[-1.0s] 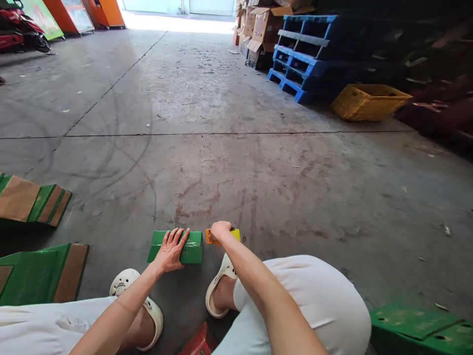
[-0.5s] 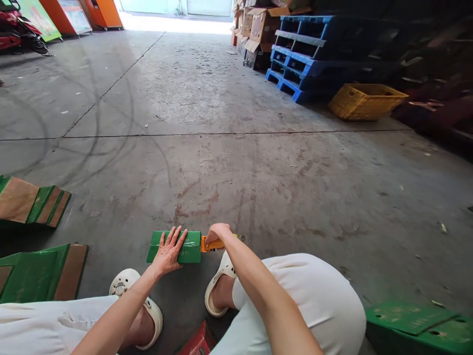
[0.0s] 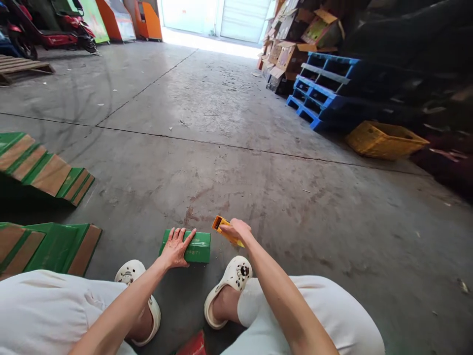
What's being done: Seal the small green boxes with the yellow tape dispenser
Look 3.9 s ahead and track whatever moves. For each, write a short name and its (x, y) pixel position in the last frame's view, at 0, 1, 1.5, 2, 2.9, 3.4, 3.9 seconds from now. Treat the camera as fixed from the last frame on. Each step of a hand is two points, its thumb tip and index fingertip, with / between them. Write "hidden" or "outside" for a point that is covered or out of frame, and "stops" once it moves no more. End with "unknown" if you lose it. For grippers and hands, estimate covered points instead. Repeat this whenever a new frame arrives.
yellow tape dispenser: (219, 251) (202, 247) (200, 245) (212, 270) (209, 267) (204, 262) (199, 257)
left hand: (187, 263)/(192, 229) (188, 228)/(186, 231) (192, 227)/(188, 230) (182, 217)/(180, 220) (182, 228)/(177, 220) (189, 238)/(191, 226) (185, 227)/(186, 217)

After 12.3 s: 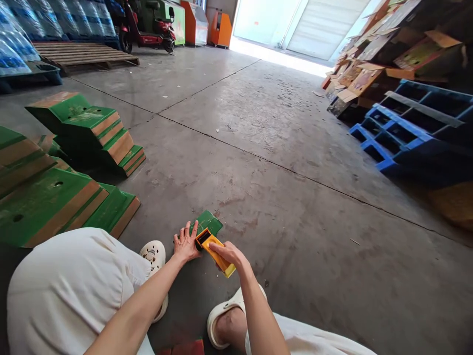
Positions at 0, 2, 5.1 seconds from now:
yellow tape dispenser: (217, 252) (220, 233) hidden
small closed green box: (202, 231) (197, 240) (208, 221)
left hand: (199, 254)/(197, 222) (200, 227)/(198, 223) (195, 233)/(196, 234)
right hand: (212, 245)/(216, 258) (216, 236)/(219, 240) unknown

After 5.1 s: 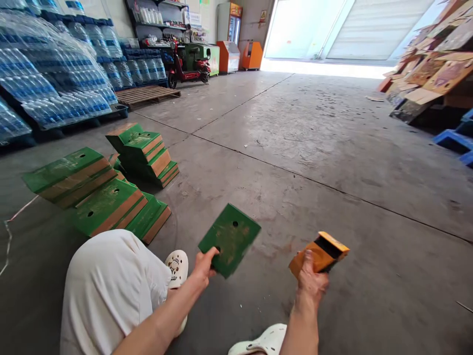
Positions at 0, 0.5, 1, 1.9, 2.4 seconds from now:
yellow tape dispenser: hidden (284, 245) (272, 243) (252, 220) (240, 227)
small closed green box: (230, 240) (90, 167) hidden hidden hidden
left hand: (216, 251)/(216, 252) (73, 187)/(73, 185) unknown

